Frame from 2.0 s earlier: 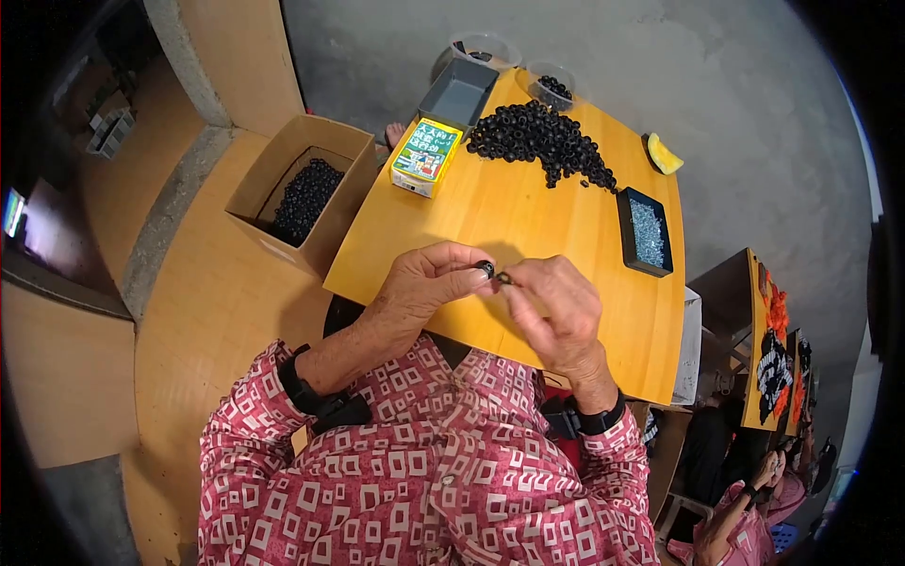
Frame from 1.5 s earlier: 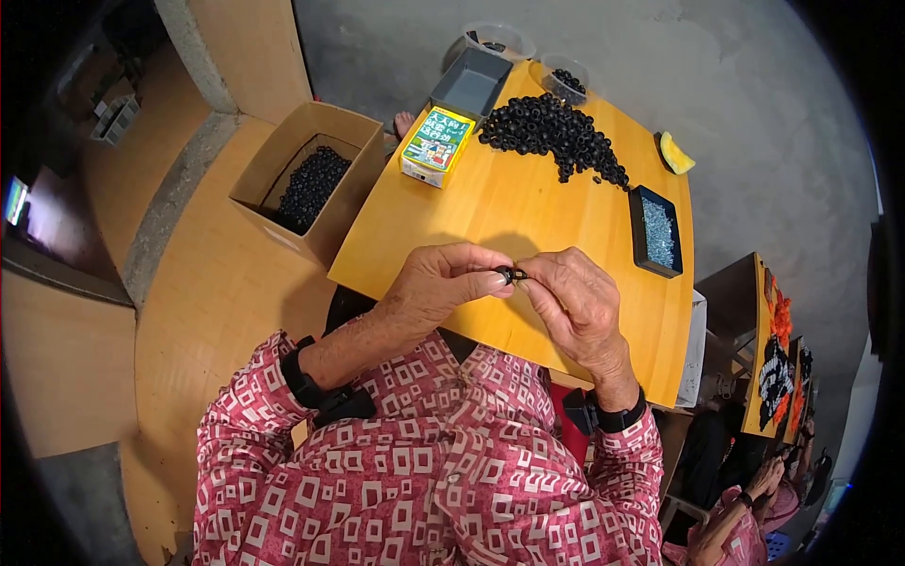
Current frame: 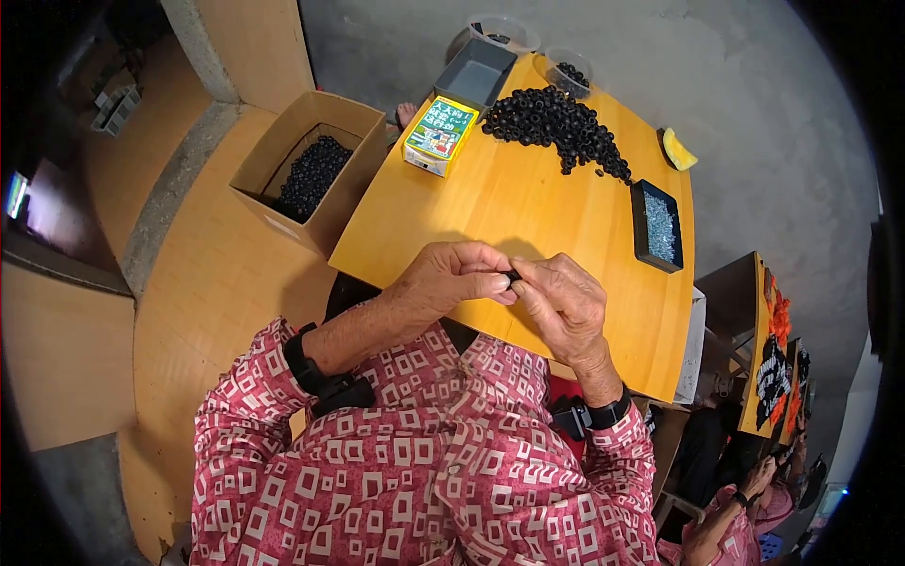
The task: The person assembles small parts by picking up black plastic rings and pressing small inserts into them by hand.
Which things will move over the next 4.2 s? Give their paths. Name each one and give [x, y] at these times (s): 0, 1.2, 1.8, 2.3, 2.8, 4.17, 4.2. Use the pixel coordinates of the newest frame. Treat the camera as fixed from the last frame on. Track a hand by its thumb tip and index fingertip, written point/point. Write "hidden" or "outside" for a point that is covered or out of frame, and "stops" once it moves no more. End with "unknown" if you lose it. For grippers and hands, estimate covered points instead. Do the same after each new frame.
black plastic ring: [511, 277] [506, 259] [503, 270] [499, 271] [502, 273] hidden hidden
left hand: [505, 282]/[515, 275] [496, 268]/[504, 263] [496, 274]/[500, 268] [493, 267]/[497, 266] [496, 269]/[498, 273] [483, 256]/[483, 263] [480, 256]/[481, 262]
right hand: [517, 287]/[518, 260] [498, 279]/[517, 248] [494, 279]/[519, 282] [491, 278]/[517, 281] [497, 280]/[521, 280] [484, 271]/[507, 271] [482, 270]/[505, 268]

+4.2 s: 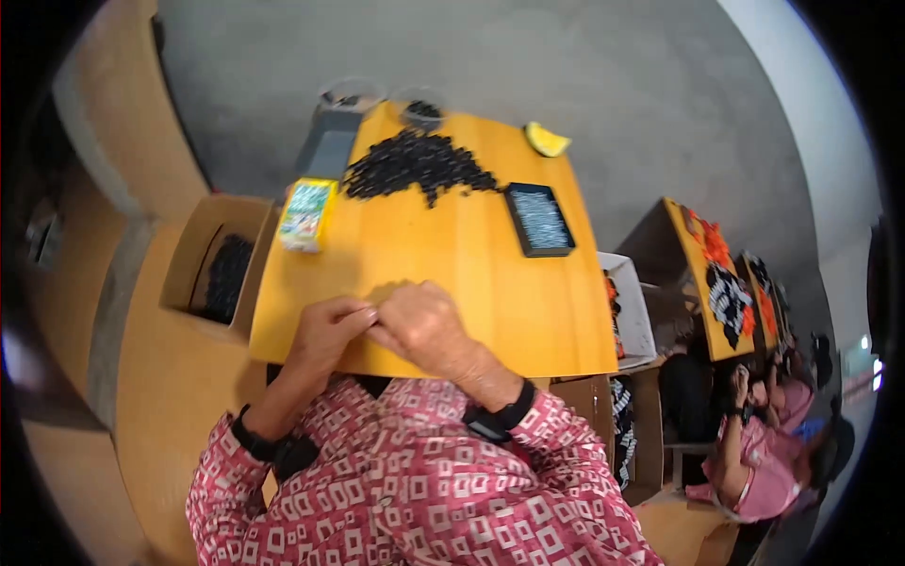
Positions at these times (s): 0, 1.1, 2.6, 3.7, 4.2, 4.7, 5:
left hand: [371, 310]/[375, 315] [382, 286]/[398, 283] [393, 306]/[395, 314] [397, 315]/[397, 316] [389, 305]/[391, 302] [386, 306]/[390, 303] [388, 313]/[389, 311]
right hand: [376, 322]/[393, 314] [384, 308]/[406, 303] [391, 314]/[421, 312] [394, 317]/[421, 314] [390, 316]/[417, 308] [385, 320]/[407, 313] [384, 326]/[404, 315]

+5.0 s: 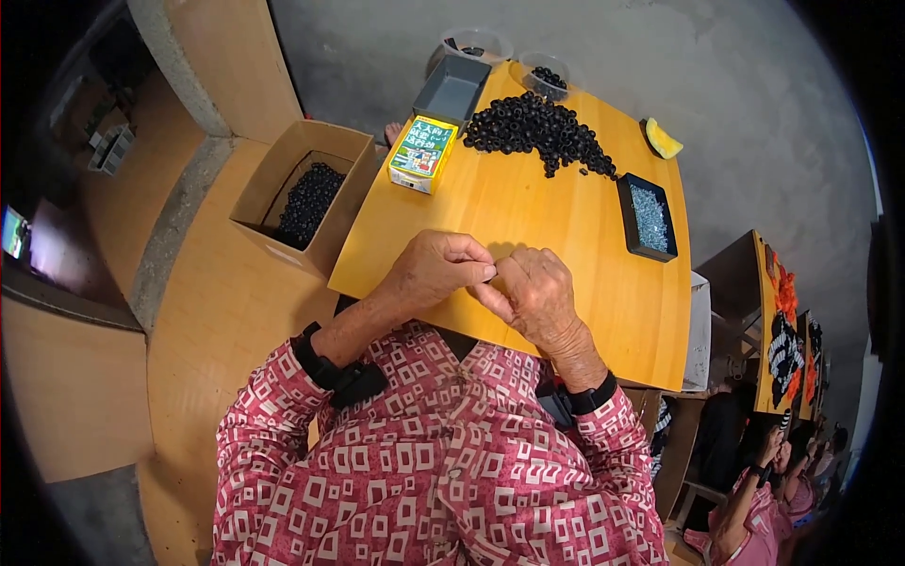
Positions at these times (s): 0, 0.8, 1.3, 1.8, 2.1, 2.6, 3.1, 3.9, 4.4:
right hand: [480, 283]/[504, 277] [480, 278]/[502, 266] [484, 273]/[507, 267] [505, 276]/[508, 265] [505, 281]/[510, 271] [491, 278]/[508, 255] [486, 276]/[508, 262] [487, 282]/[511, 271] [489, 288]/[515, 282]

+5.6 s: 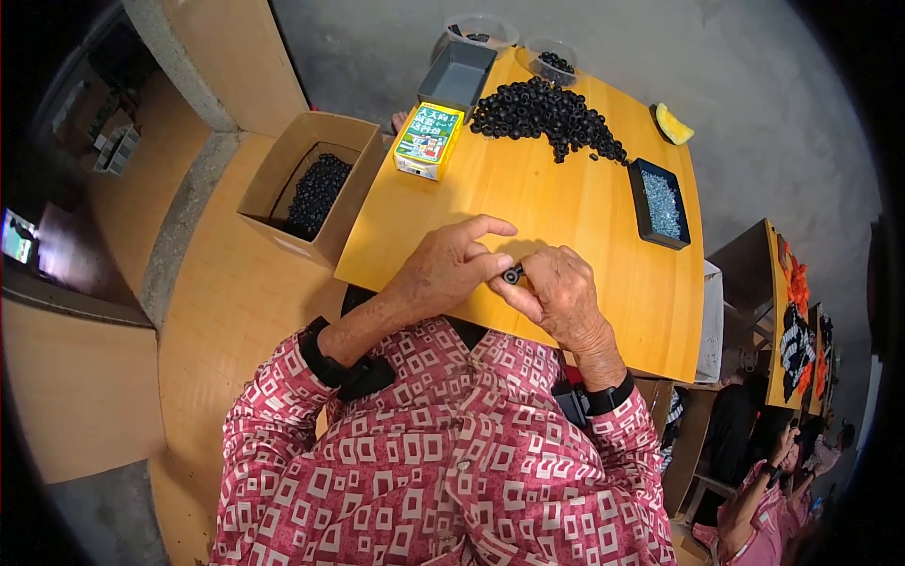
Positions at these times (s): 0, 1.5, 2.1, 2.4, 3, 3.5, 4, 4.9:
black plastic ring: [512, 275] [578, 265] [564, 277] [558, 277] [551, 279] [555, 269] [553, 280] [552, 282]
left hand: [507, 268]/[514, 241] [566, 268]/[570, 238] [555, 276]/[551, 251] [547, 274]/[554, 244] [550, 269]/[554, 232] [546, 275]/[552, 236] [545, 277]/[550, 245] [544, 282]/[550, 261]
right hand: [500, 282]/[527, 277] [561, 284]/[599, 266] [545, 292]/[575, 279] [542, 292]/[570, 271] [549, 288]/[567, 256] [552, 288]/[571, 266] [556, 295]/[570, 282] [558, 296]/[572, 288]

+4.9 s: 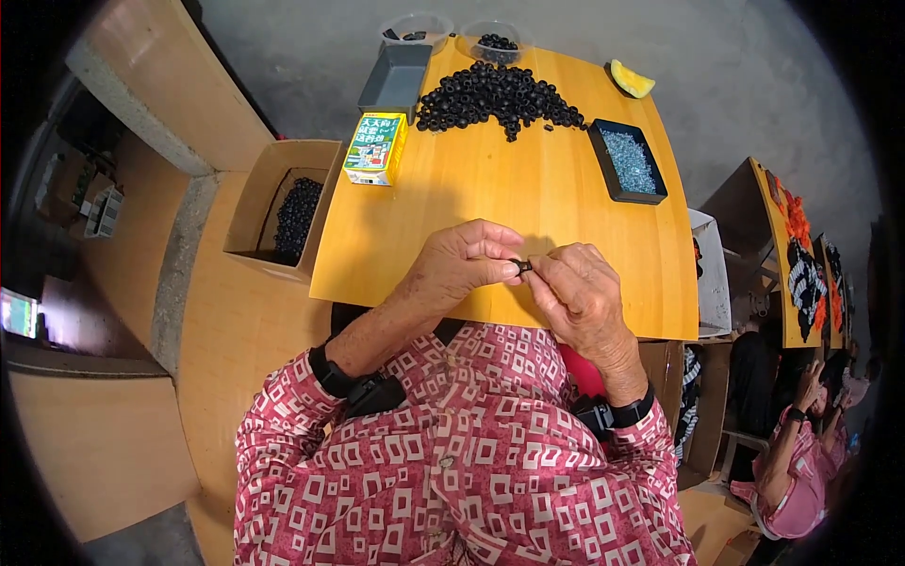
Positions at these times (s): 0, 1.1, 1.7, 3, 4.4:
black plastic ring: [520, 266] [514, 253] [518, 256] [514, 262] [498, 244]
left hand: [512, 268]/[517, 244] [506, 257]/[512, 256] [510, 259]/[514, 261] [508, 254]/[516, 254] [456, 196]/[489, 206]
right hand: [528, 279]/[540, 268] [505, 273]/[519, 247] [512, 266]/[526, 241] [505, 265]/[518, 250] [487, 251]/[503, 242]

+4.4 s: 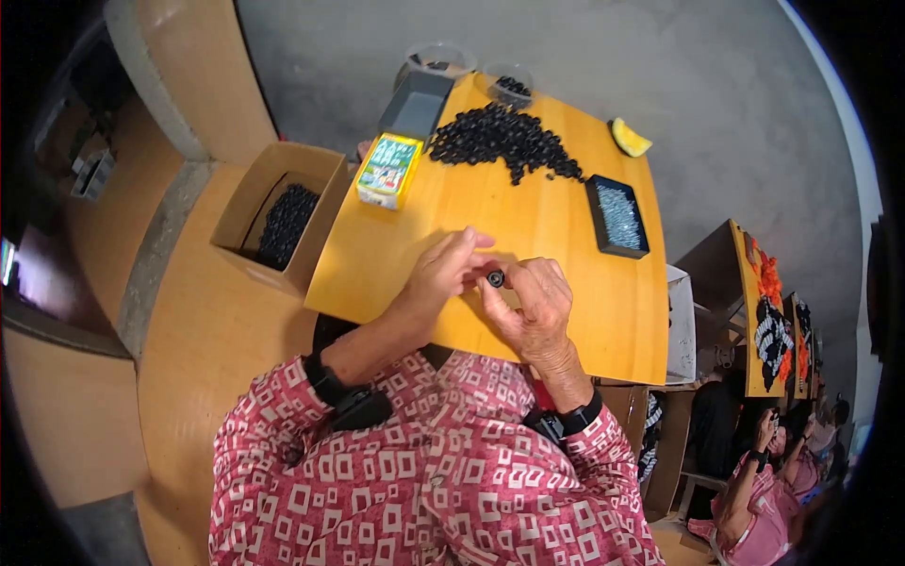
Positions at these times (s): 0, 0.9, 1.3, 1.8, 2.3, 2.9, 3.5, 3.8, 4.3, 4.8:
black plastic ring: [496, 279] [527, 270] [478, 246] hidden hidden hidden hidden hidden hidden hidden
black plastic ring: hidden hidden hidden hidden hidden hidden [520, 199] [521, 209] [456, 198] [456, 198]
left hand: [464, 229]/[489, 242] [489, 264]/[499, 262] [469, 255]/[475, 234] [275, 180]/[273, 169] [410, 245]/[426, 233] [427, 290]/[432, 265] [429, 287]/[433, 266] [427, 286]/[433, 267] [423, 281]/[430, 261] [376, 226]/[373, 205]
right hand: [485, 284]/[502, 278] [522, 275]/[535, 265] [497, 286]/[503, 261] [508, 285]/[508, 266] [510, 279]/[515, 273] [543, 183]/[540, 174] [529, 199]/[522, 193] [530, 212]/[526, 202] [518, 215]/[517, 205] [545, 223]/[545, 215]

